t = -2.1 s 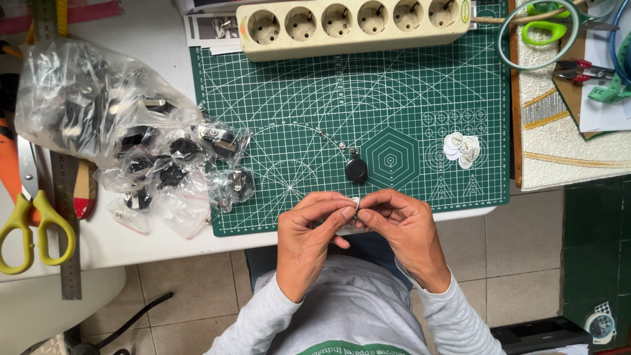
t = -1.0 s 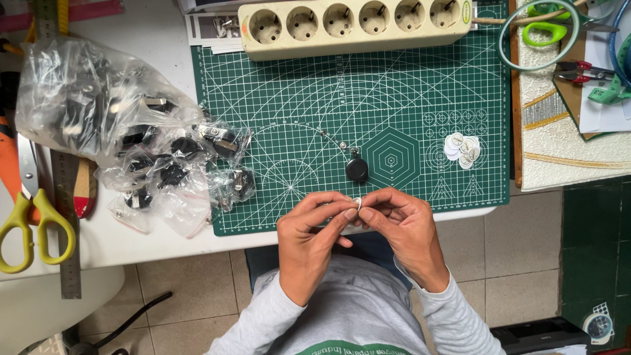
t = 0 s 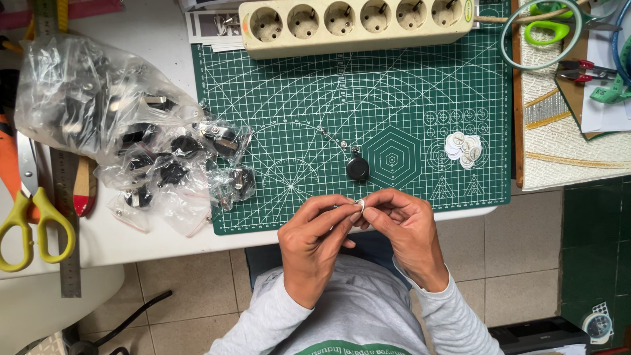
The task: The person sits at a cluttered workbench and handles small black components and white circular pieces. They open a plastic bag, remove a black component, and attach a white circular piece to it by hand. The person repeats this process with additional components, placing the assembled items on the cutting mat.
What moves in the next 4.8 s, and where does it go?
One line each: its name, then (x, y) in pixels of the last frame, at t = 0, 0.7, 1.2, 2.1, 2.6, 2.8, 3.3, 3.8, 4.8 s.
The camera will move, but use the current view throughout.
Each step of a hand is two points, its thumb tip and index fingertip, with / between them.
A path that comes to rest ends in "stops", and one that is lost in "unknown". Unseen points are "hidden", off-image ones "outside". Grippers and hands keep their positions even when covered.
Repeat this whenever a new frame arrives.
left hand: (353, 216)/(358, 203) (352, 217)/(356, 202) (352, 216)/(355, 204) (350, 217)/(352, 208) (351, 216)/(353, 206) (352, 217)/(352, 206) (346, 211)/(347, 197) (344, 210)/(346, 197) (354, 217)/(356, 204)
right hand: (368, 210)/(362, 205) (369, 210)/(361, 206) (367, 210)/(360, 206) (364, 216)/(359, 210) (365, 216)/(360, 208) (366, 215)/(363, 203) (367, 211)/(364, 201) (363, 216)/(357, 201) (366, 217)/(373, 189)

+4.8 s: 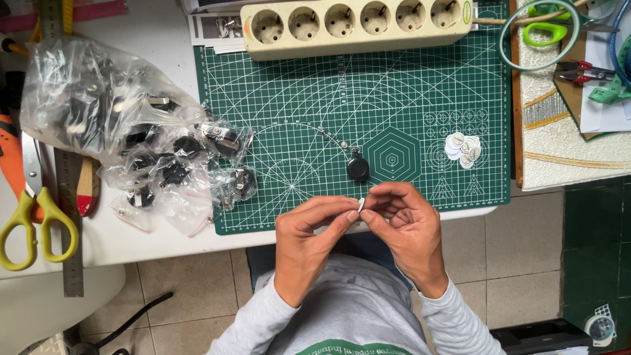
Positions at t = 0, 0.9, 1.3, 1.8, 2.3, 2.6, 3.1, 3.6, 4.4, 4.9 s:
right hand: (366, 216)/(373, 189) (369, 216)/(377, 188) (364, 218)/(371, 194) (359, 218)/(361, 201) (361, 222)/(361, 207) (360, 223)/(361, 210) (360, 224)/(361, 210) (361, 223)/(362, 210) (367, 217)/(365, 204) (368, 215)/(365, 204)

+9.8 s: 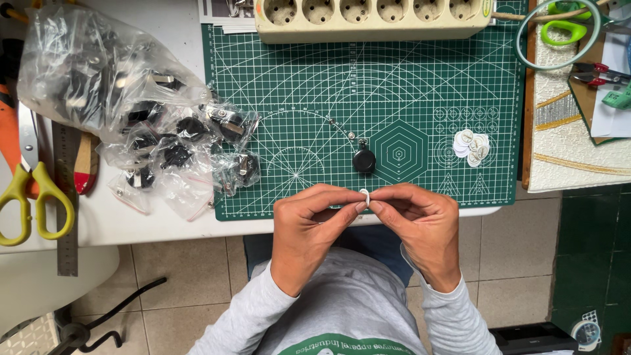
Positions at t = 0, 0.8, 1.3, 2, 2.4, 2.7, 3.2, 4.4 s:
right hand: (375, 205)/(374, 193) (376, 204)/(375, 191) (376, 204)/(375, 192) (375, 205)/(375, 192) (375, 204)/(374, 192) (375, 202)/(381, 188) (373, 202)/(395, 180) (365, 204)/(382, 177)

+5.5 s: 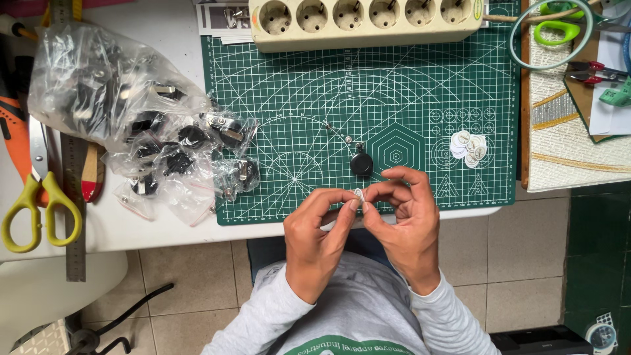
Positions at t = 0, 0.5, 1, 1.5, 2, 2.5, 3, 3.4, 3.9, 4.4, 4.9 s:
round white printed sticker: (358, 195) (347, 196) (325, 221) (298, 252) (311, 263) (316, 261) (319, 257) (320, 246) (355, 220) (360, 213) (360, 213)
round white sticker backing paper: (362, 196) (410, 187) (400, 185) (400, 185) (400, 185) (400, 185) (400, 185) (400, 185) (400, 185) (400, 185) hidden
left hand: (353, 205)/(353, 197) (332, 194)/(346, 194) (347, 209)/(349, 204) (304, 244)/(348, 211) (310, 252)/(367, 180) (320, 254)/(360, 177) (327, 246)/(345, 171) (332, 240)/(341, 171) (335, 230)/(328, 196) (360, 228)/(361, 209) (358, 225)/(359, 210)
right hand: (366, 205)/(386, 171) (418, 191)/(414, 182) (432, 184)/(431, 170) (403, 223)/(400, 210) (333, 259)/(330, 242) (325, 257)/(326, 243) (329, 253)/(331, 244) (332, 248)/(336, 241) (369, 222)/(367, 221) (371, 214)/(369, 215) (371, 214)/(371, 215)

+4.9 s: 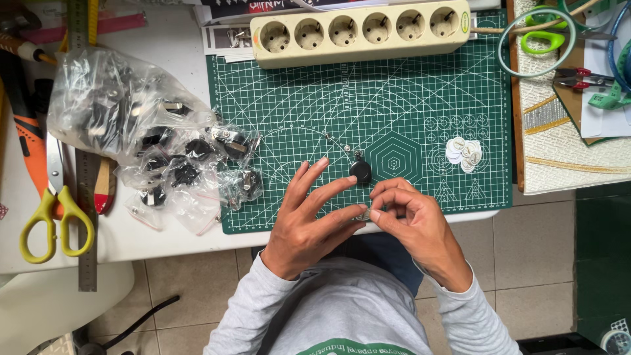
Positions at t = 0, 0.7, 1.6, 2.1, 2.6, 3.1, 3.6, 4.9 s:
round white printed sticker: (363, 214) (363, 204) (375, 192) (372, 177) (367, 176) stops
left hand: (360, 225)/(361, 211) (363, 217)/(359, 200) (360, 200)/(350, 163) (358, 187)/(346, 154) (358, 182)/(348, 151) stops
right hand: (373, 214)/(373, 216) (380, 209)/(373, 205) (385, 191)/(382, 187) (383, 174)/(381, 175) (376, 175)/(376, 174) stops

